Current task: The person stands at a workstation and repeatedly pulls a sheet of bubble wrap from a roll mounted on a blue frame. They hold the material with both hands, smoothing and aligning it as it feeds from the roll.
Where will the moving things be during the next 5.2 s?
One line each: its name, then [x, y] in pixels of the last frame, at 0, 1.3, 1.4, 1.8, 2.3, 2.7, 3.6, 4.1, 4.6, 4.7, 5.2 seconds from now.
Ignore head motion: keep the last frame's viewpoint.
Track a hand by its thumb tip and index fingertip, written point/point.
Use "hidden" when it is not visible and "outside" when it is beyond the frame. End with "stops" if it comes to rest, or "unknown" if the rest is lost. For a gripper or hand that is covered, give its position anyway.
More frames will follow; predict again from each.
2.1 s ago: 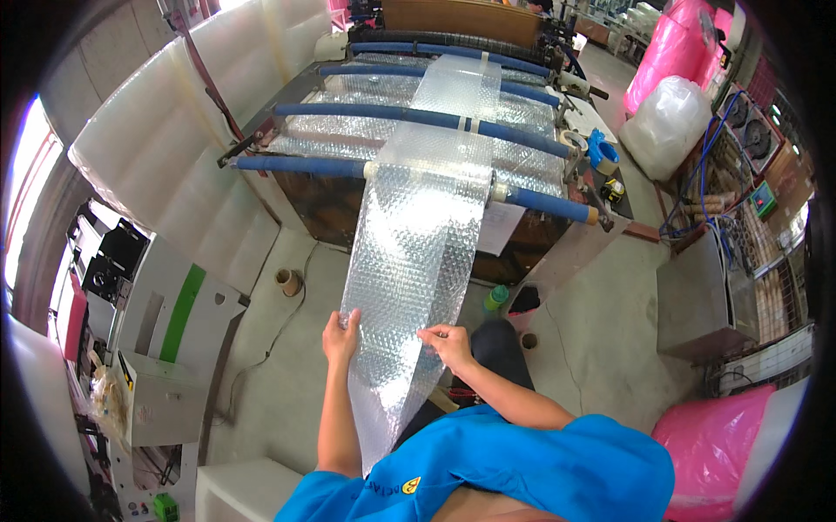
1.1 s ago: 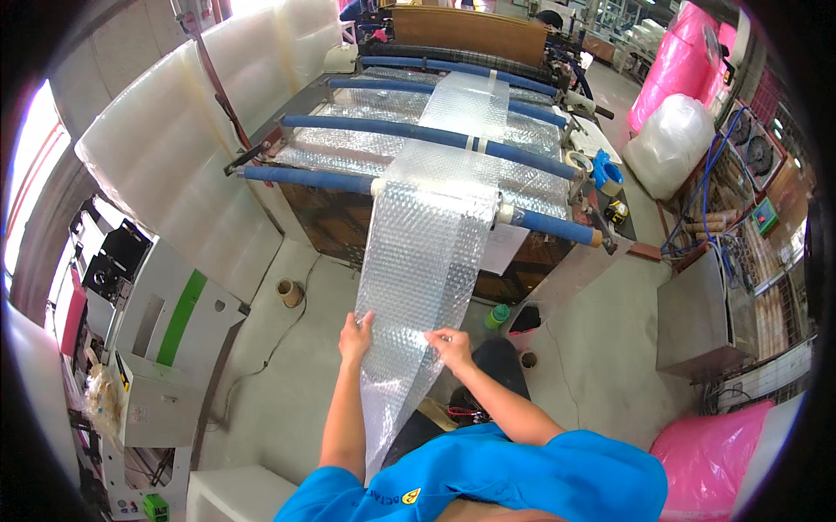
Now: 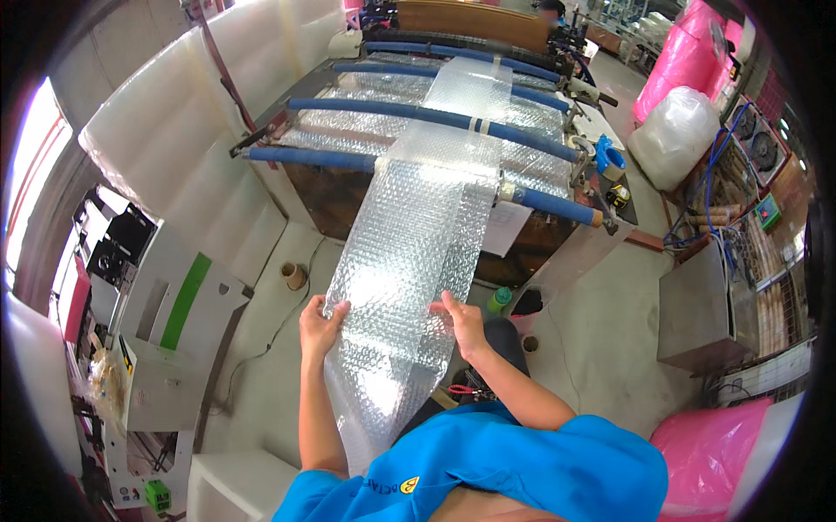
clear bubble wrap sheet: [405, 268] [417, 257] [415, 260] [419, 260] [422, 253] [420, 264] [415, 274] [418, 272] [420, 262] [419, 262] [418, 245]
left hand: [350, 305]/[336, 303] [358, 307]/[353, 310] [356, 307]/[351, 312] [362, 303]/[355, 307] [379, 215]/[370, 221] [388, 300]/[363, 289] [356, 345]/[344, 355] [369, 308]/[351, 306] [378, 314]/[356, 309] [380, 312]/[359, 306] [395, 226]/[374, 223]
right hand: [441, 296]/[431, 306] [448, 312]/[473, 287] [432, 333]/[437, 326] [436, 339]/[430, 344] [459, 252]/[452, 258] [438, 304]/[436, 309] [421, 324]/[424, 326] [422, 327]/[424, 328] [424, 328]/[427, 330] [426, 325]/[429, 327] [446, 235]/[447, 236]

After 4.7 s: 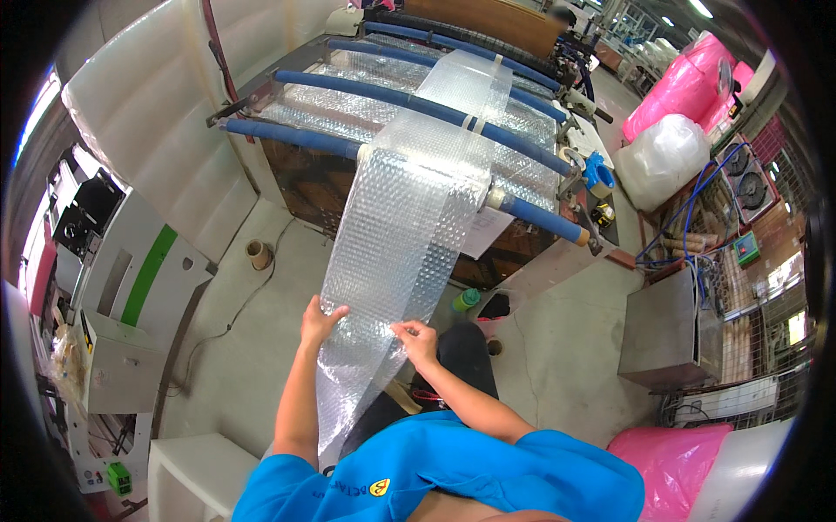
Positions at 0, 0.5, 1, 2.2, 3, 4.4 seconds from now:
clear bubble wrap sheet: [395, 258] [395, 242] [395, 254] [386, 273] [394, 255] [388, 268]
left hand: [349, 306]/[328, 297] [374, 219]/[352, 212] [347, 284]/[322, 277] [304, 321]/[303, 331] [318, 312]/[316, 324] [315, 312]/[306, 319]
right hand: [395, 324]/[398, 326] [426, 234]/[427, 236] [411, 305]/[398, 319] [391, 324]/[392, 325] [398, 313]/[400, 314] [394, 327]/[392, 327]

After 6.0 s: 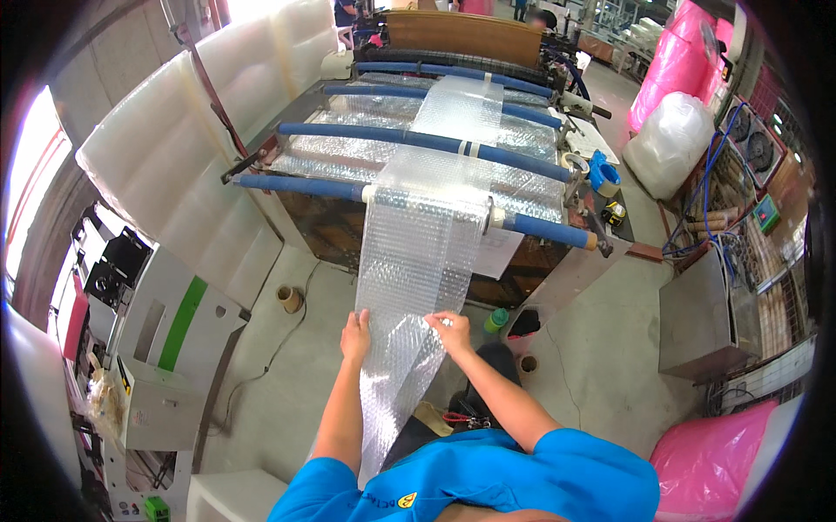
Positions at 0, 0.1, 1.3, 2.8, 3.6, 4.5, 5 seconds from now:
clear bubble wrap sheet: [413, 281] [415, 279] [407, 300] [417, 279] [410, 277] [407, 288] [407, 290]
left hand: [364, 318]/[357, 324] [368, 304]/[361, 310] [355, 344]/[342, 348] [353, 345]/[351, 352] [386, 313]/[364, 304] [346, 347]/[341, 357] [357, 337]/[351, 346]
right hand: [426, 326]/[430, 327] [430, 310]/[435, 310] [416, 364]/[415, 362] [416, 357]/[422, 359] [438, 294]/[437, 295] [413, 365]/[415, 365] [417, 355]/[420, 357]

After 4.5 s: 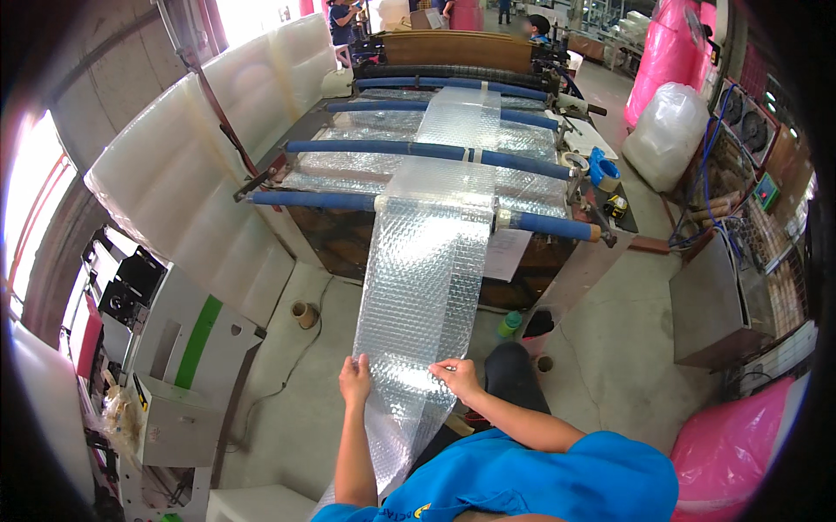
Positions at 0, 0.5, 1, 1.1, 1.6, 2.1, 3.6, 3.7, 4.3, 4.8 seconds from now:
clear bubble wrap sheet: [421, 294] [420, 296] [421, 296] [423, 295] [421, 276] [423, 272] [425, 297] [426, 296] [430, 288] [426, 285]
left hand: [364, 355]/[360, 365] [375, 345]/[369, 355] [369, 348]/[370, 360] [371, 351]/[370, 361] [381, 289]/[379, 299] [404, 290]/[381, 280] [375, 352]/[364, 363] [377, 353]/[366, 364] [386, 327]/[376, 333] [392, 257]/[372, 264]
right hand: [431, 368]/[433, 369] [434, 358]/[438, 361] [432, 362]/[438, 363] [433, 365]/[438, 366] [445, 298]/[451, 299] [454, 286]/[452, 282] [435, 360]/[437, 363] [436, 360]/[438, 363] [441, 335]/[443, 338] [454, 261]/[452, 262]

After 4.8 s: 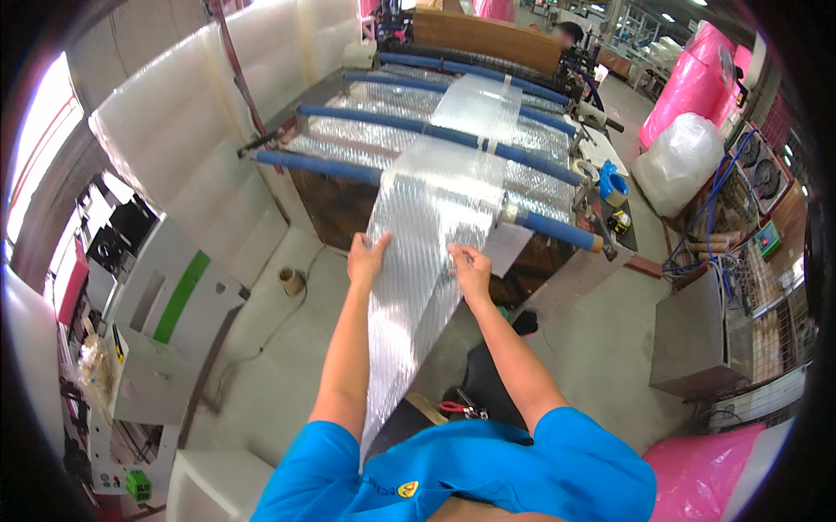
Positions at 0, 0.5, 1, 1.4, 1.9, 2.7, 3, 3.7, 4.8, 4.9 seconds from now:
clear bubble wrap sheet: [421, 268] [403, 294] [405, 292] [416, 283] [419, 275] [419, 264] [417, 269] [407, 271] [410, 262] [412, 261]
left hand: [390, 235]/[369, 239] [345, 314]/[323, 314] [356, 325]/[340, 322] [365, 324]/[353, 324] [374, 313]/[361, 318] [389, 252]/[374, 255] [394, 248]/[367, 248] [329, 315]/[326, 331] [347, 312]/[345, 328] [351, 311]/[348, 326]
right hand: [453, 248]/[451, 249] [433, 332]/[425, 332] [416, 348]/[419, 357] [419, 344]/[421, 351] [420, 335]/[425, 342] [443, 270]/[446, 276] [448, 268]/[445, 275] [414, 334]/[410, 337] [413, 334]/[415, 334] [415, 332]/[416, 333]

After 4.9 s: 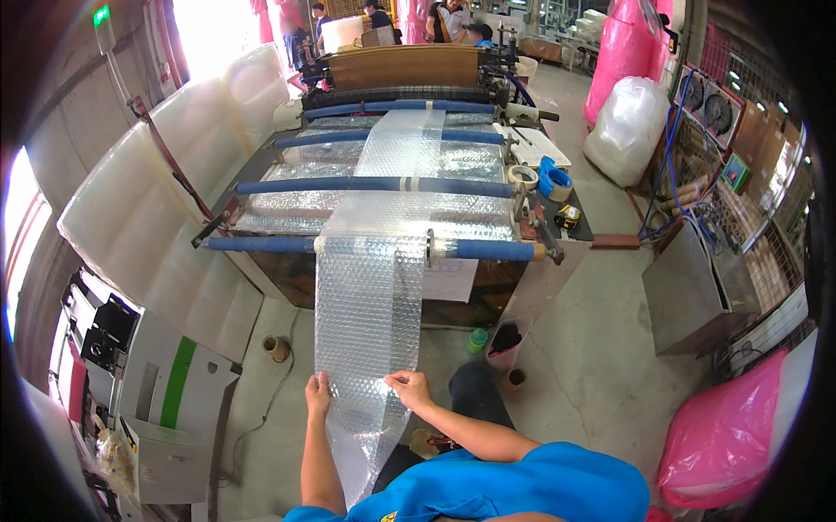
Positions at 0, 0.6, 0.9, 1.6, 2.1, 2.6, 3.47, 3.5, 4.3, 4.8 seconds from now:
clear bubble wrap sheet: [368, 313] [371, 312] [368, 305] [359, 349] [370, 336] [380, 331] [381, 316] [380, 314] [375, 329] [359, 347]
left hand: [324, 371]/[326, 385] [328, 332]/[327, 337] [331, 290]/[323, 300] [308, 378]/[305, 384] [333, 378]/[323, 383] [345, 368]/[330, 370] [347, 344]/[334, 347] [347, 337]/[334, 341] [346, 371]/[320, 367] [304, 378]/[301, 387]
right hand: [386, 379]/[389, 379] [389, 338]/[393, 338] [393, 286]/[395, 290] [388, 381]/[387, 380] [385, 388]/[390, 390] [393, 378]/[399, 382] [398, 351]/[402, 352] [398, 344]/[402, 346] [398, 375]/[397, 374] [382, 400]/[382, 396]

